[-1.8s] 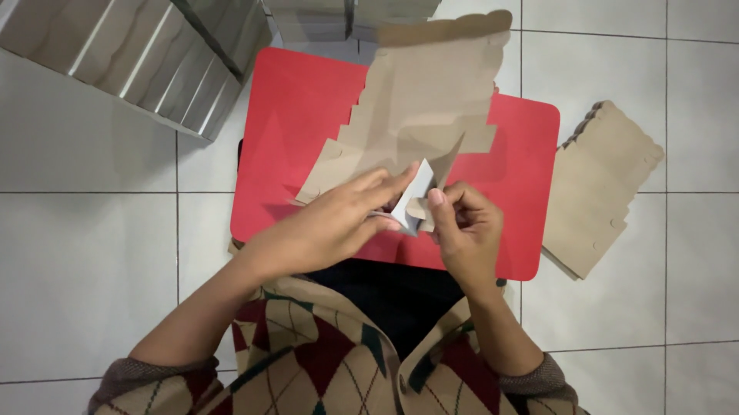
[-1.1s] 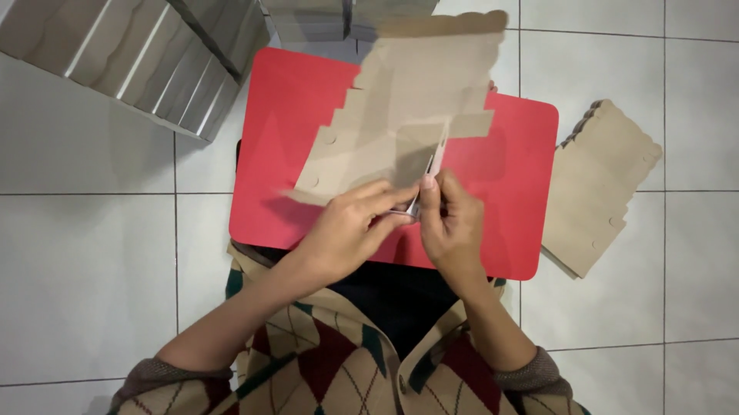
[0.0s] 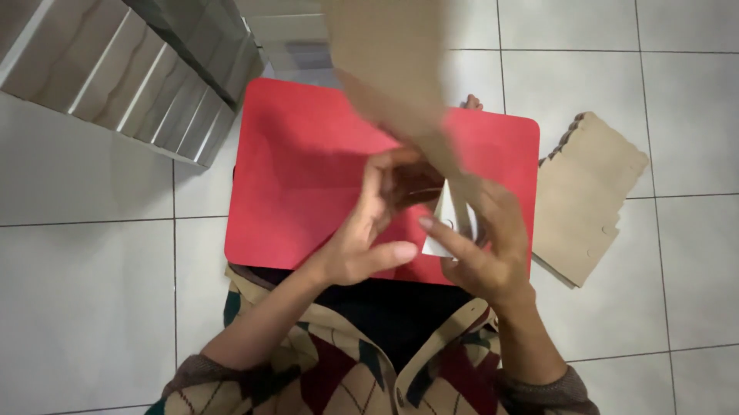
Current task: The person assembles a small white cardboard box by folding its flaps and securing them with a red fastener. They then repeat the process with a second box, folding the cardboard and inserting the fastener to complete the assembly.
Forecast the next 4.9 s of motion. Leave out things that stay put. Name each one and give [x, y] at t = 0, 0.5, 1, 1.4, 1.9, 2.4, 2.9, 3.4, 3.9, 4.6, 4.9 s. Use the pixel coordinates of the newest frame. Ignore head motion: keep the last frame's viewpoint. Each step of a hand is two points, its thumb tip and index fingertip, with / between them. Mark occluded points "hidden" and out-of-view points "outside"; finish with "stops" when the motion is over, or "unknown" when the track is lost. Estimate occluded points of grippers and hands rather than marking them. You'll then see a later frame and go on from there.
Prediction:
white and brown folding cardboard box: [413, 113] [397, 162] [405, 155] [364, 177] [366, 189] [360, 188] [353, 171] [432, 220] [390, 237] [394, 226] [396, 225]
left hand: [423, 256]/[419, 151] [396, 164]/[402, 197] [402, 173]/[389, 169] [417, 199]/[394, 172] [417, 224]/[407, 204] [420, 233]/[417, 220] [401, 253]/[401, 244] [389, 235]/[389, 235] [419, 189]/[416, 199] [457, 286]/[424, 181] [470, 274]/[437, 175]
right hand: [448, 220]/[420, 224] [435, 233]/[422, 234] [485, 193]/[488, 188] [455, 205]/[455, 205] [444, 197]/[448, 204] [431, 203]/[435, 201] [484, 194]/[493, 153] [497, 154]/[496, 129] [400, 249]/[406, 191] [458, 222]/[446, 177] [462, 200]/[444, 178]

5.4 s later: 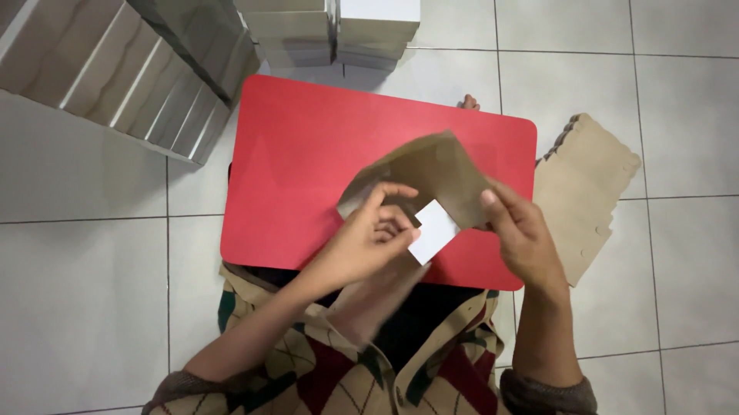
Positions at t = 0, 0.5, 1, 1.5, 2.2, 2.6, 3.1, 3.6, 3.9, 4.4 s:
white and brown folding cardboard box: [404, 219] [401, 208] [390, 206] [388, 168] [378, 178] [381, 183] [361, 209] [348, 213] [346, 215] [350, 199]
left hand: [411, 237]/[412, 190] [391, 182]/[402, 166] [418, 211]/[410, 177] [425, 202]/[425, 197] [420, 222]/[427, 213] [416, 247]/[430, 184] [418, 257]/[404, 170] [403, 227]/[385, 192] [393, 210]/[383, 218] [389, 205]/[388, 193]
right hand: [484, 194]/[467, 171] [487, 234]/[465, 208] [484, 229]/[487, 207] [450, 217]/[455, 223] [431, 206]/[432, 215] [418, 207]/[427, 211] [419, 205]/[448, 154] [408, 207]/[412, 187] [410, 202]/[410, 195] [406, 202]/[408, 198]

